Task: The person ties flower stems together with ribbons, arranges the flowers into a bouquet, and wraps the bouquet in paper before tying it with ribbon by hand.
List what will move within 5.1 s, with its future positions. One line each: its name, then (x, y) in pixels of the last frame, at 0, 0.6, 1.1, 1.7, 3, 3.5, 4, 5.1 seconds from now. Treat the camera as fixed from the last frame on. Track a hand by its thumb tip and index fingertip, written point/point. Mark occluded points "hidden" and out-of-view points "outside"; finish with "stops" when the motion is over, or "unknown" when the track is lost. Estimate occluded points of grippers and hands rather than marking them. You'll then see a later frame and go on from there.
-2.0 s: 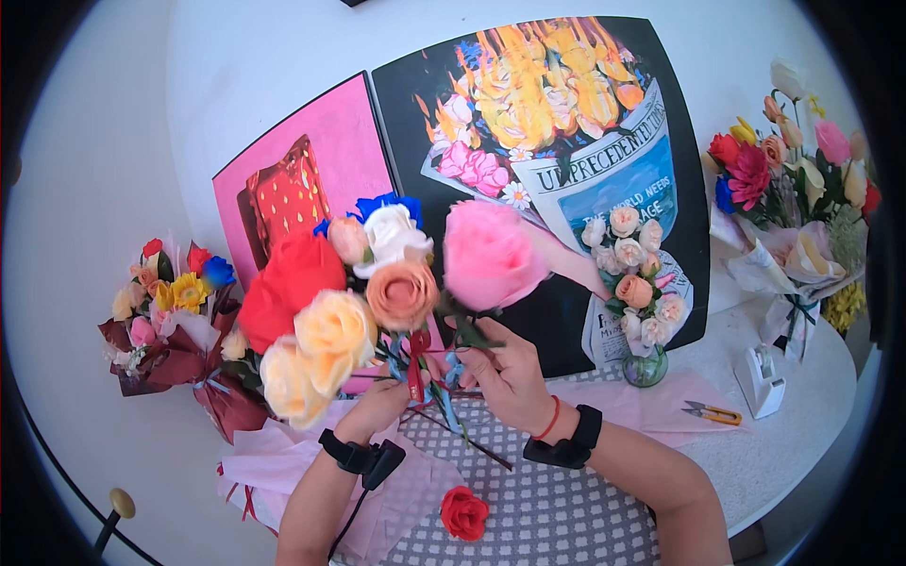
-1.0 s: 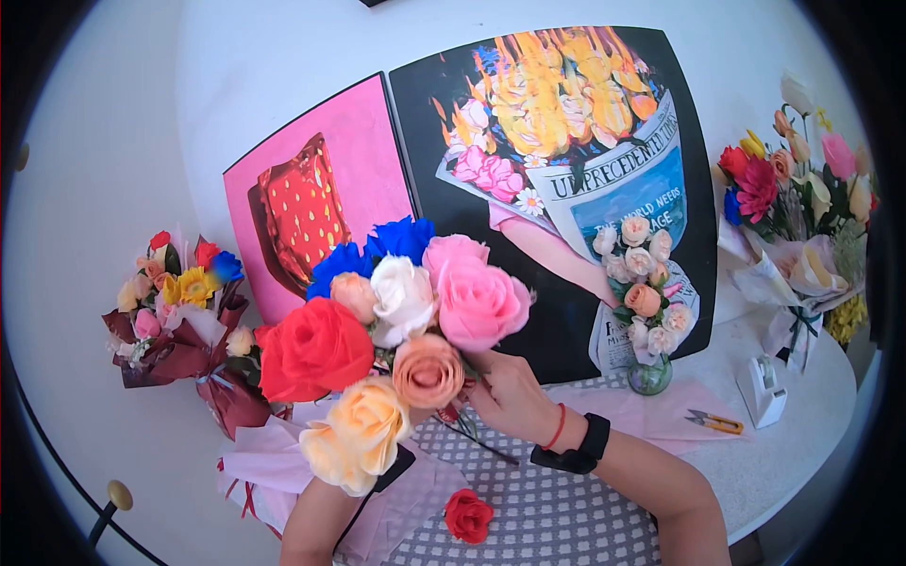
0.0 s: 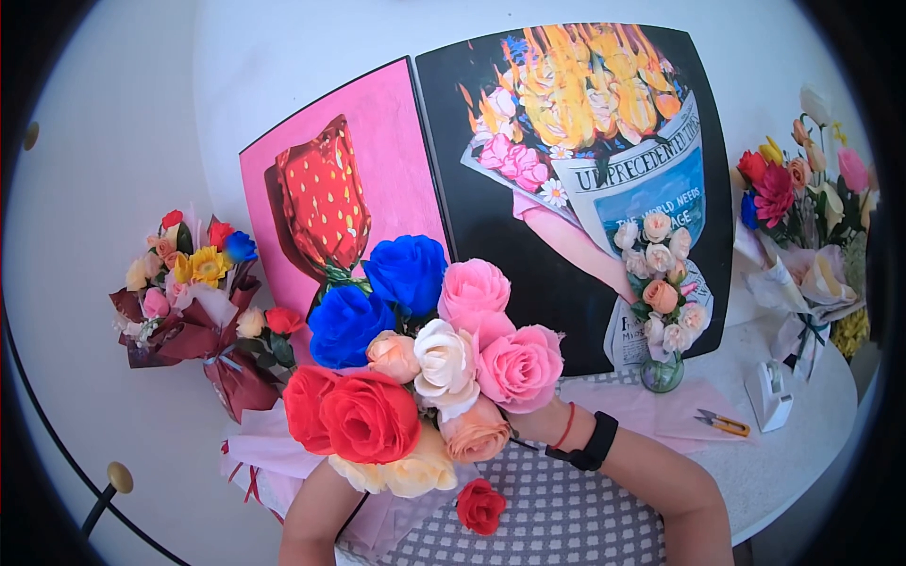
multicolored rose bouquet: (418, 368) (453, 346) (466, 332) (487, 313) (486, 308) (483, 296) (502, 269) (487, 280)
right hand: (477, 405)/(466, 381) (472, 393)/(484, 355) (473, 398)/(472, 373) (478, 382)/(473, 357) (475, 385)/(481, 334) (477, 370)/(485, 331) (491, 338)/(504, 291) (483, 355)/(491, 304)

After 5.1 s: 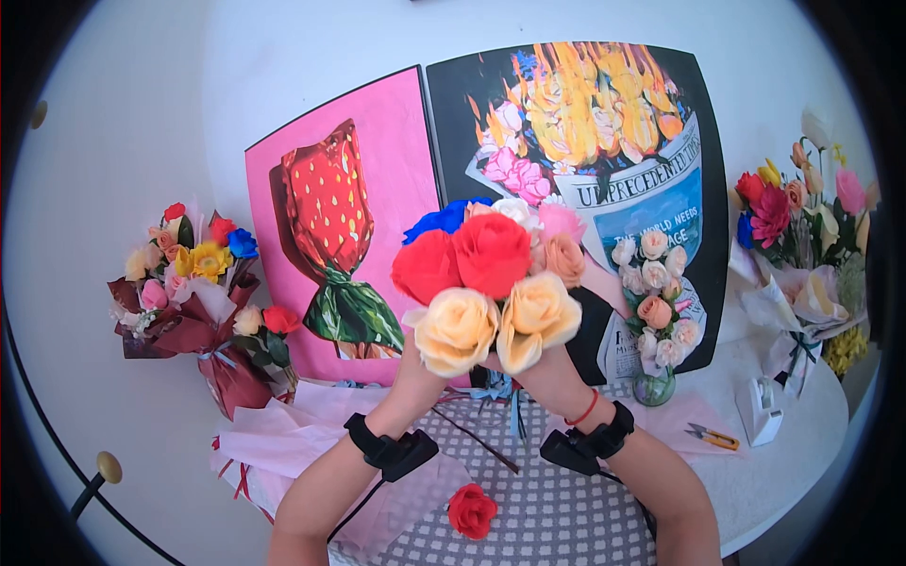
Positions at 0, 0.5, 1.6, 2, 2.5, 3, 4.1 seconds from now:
multicolored rose bouquet: (488, 290) (477, 310) (480, 323) (475, 329) (478, 332) (462, 329) (467, 336)
left hand: (473, 343)/(472, 315) (438, 386)/(438, 359) (474, 403)/(483, 386) (458, 398)/(469, 386) (434, 398)/(449, 389) (458, 400)/(450, 389) (438, 431)/(443, 424)
right hand: (482, 362)/(491, 313) (478, 388)/(480, 350) (470, 398)/(471, 366) (472, 399)/(475, 368) (463, 417)/(465, 389) (468, 405)/(468, 374) (461, 410)/(461, 382)

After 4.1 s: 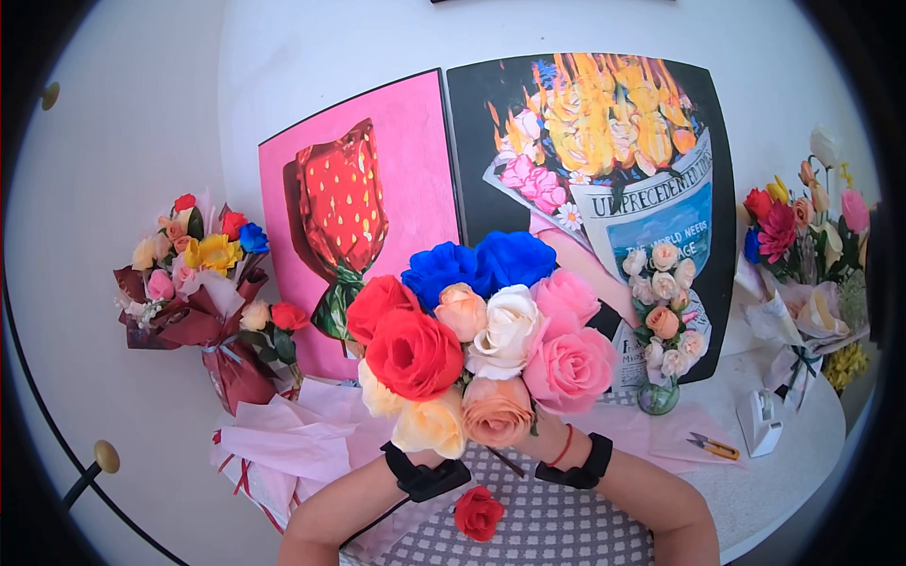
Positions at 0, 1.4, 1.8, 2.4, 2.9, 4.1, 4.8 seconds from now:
multicolored rose bouquet: (478, 340) (469, 311) (470, 345) (489, 380) (502, 366) (539, 378) (540, 361)
left hand: (445, 434)/(450, 426) (486, 371)/(474, 353) (463, 372)/(453, 353) (480, 385)/(473, 366) (491, 372)/(485, 352) (461, 390)/(460, 375) (454, 391)/(456, 369)
right hand: (471, 413)/(472, 386) (474, 402)/(482, 363) (619, 279)/(617, 228) (527, 372)/(511, 314) (548, 359)/(541, 301) (548, 367)/(553, 362) (575, 331)/(575, 310)

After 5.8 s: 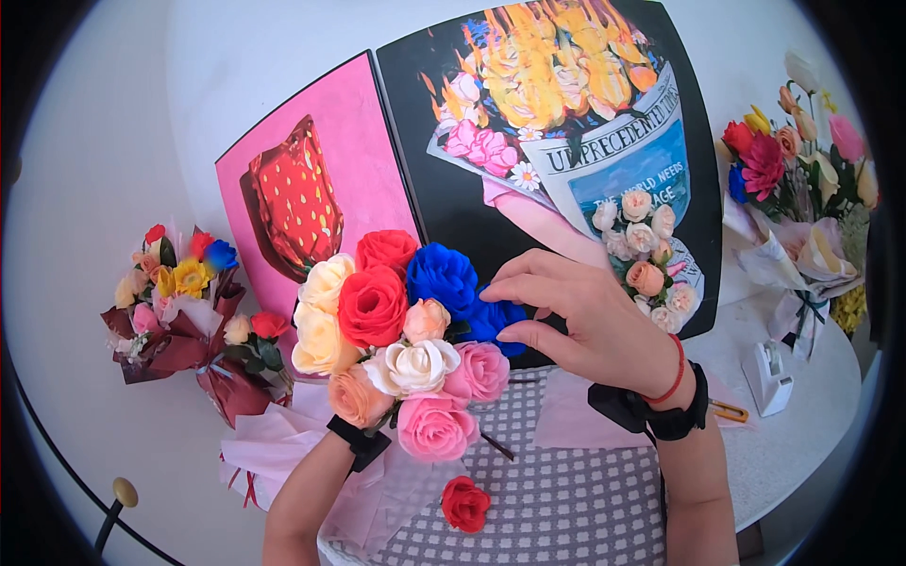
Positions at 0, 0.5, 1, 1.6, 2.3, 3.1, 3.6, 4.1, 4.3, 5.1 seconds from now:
multicolored rose bouquet: (406, 340) (410, 360) (413, 383) (406, 342) (423, 319) (435, 357) (441, 385) (427, 382) (427, 378) (319, 272)
left hand: (434, 353)/(428, 328) (427, 366)/(424, 343) (417, 380)/(417, 357) (432, 339)/(431, 320) (433, 346)/(436, 329) (438, 330)/(444, 317) (420, 344)/(428, 331) (432, 322)/(441, 312) (442, 336)/(450, 326) (400, 304)/(425, 345)
right hand: (513, 338)/(499, 300) (499, 359)/(487, 297) (515, 337)/(520, 334) (515, 308)/(509, 264) (471, 409)/(484, 401) (555, 269)/(561, 254) (517, 324)/(502, 229) (466, 408)/(427, 319) (467, 391)/(427, 328) (449, 355)/(448, 312)

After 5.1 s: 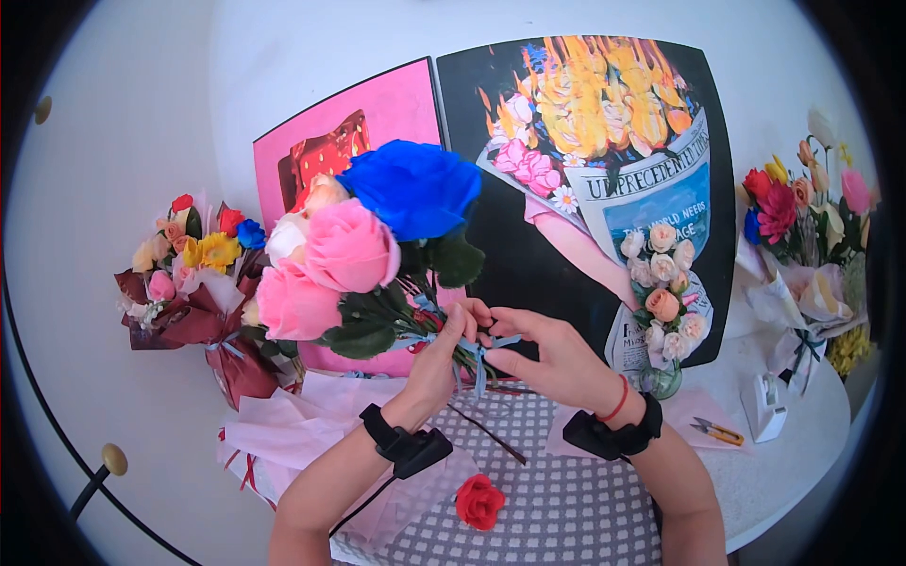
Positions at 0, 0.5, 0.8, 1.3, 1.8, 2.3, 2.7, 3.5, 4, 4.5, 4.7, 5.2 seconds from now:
multicolored rose bouquet: (375, 262) (352, 261) (372, 263) (386, 264) (396, 277) (406, 273) (401, 266) (478, 217) (442, 238) (440, 251) (447, 243) (472, 228)
pink wrapping paper sheets: (323, 436) (323, 436) (323, 436) (323, 436) (323, 436) (323, 436) (323, 436) (352, 452) (370, 458) (398, 463) stops
thin gray ribbon: hidden hidden hidden hidden hidden hidden hidden hidden hidden (498, 388) (498, 366) (497, 355)
left hand: (451, 302)/(468, 343) (447, 306)/(477, 346) (456, 314)/(485, 347) (437, 341)/(454, 313) (441, 344)/(457, 325) (454, 344)/(469, 327) (457, 341)/(466, 322) (362, 473)/(384, 451) (405, 420)/(420, 409) (477, 404)/(479, 399) (484, 360)/(481, 359) (491, 306)/(491, 303)
right hand: (496, 354)/(495, 314) (459, 380)/(472, 335) (465, 378)/(467, 337) (459, 379)/(460, 337) (461, 387)/(453, 354) (469, 380)/(465, 346) (467, 381)/(468, 349) (518, 332)/(506, 329) (508, 342)/(503, 336) (509, 342)/(519, 344) (518, 334)/(527, 336) (530, 323)/(534, 319)

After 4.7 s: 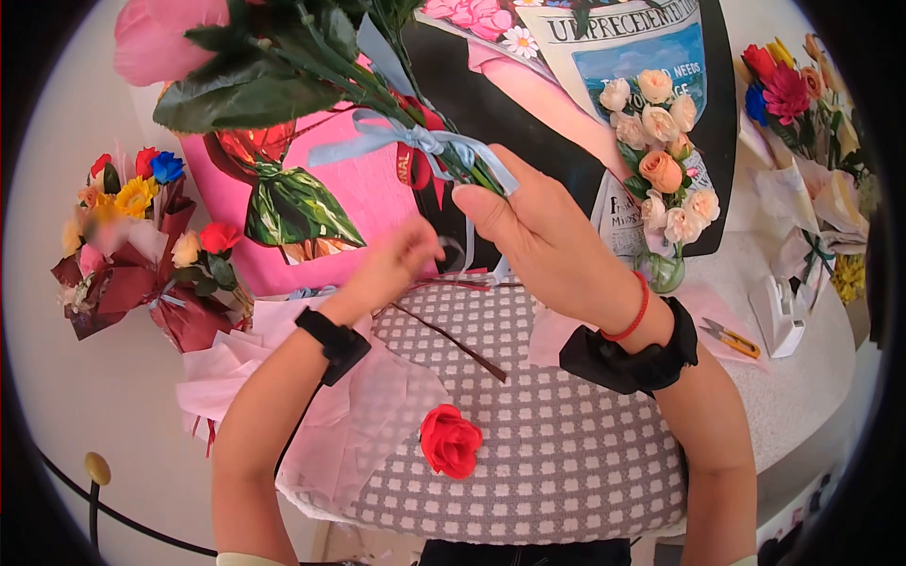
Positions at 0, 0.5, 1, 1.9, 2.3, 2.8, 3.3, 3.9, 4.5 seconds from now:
multicolored rose bouquet: (333, 71) (356, 28) (379, 52) (362, 96) (419, 103) (429, 120) (429, 121) (420, 131) (403, 147)
pink wrapping paper sheets: (333, 408) (333, 408) (333, 408) (333, 408) (333, 408) (313, 395) stops
thin gray ribbon: (453, 255) (430, 228) (478, 383) (502, 386) stops
left hand: (436, 250)/(432, 249) (414, 155)/(417, 153) (370, 298)/(370, 288) (287, 213)/(303, 219) (328, 172)/(341, 189) (193, 434)/(216, 392) (238, 369)/(252, 342) (214, 406)/(241, 375) (221, 419)/(245, 391)
right hand: (463, 192)/(481, 199) (477, 165)/(486, 167) (477, 168)/(502, 186) (457, 197)/(465, 199) (475, 172)/(471, 183) (466, 182)/(478, 208) (468, 187)/(479, 208) (460, 195)/(478, 222) (452, 209)/(461, 219)

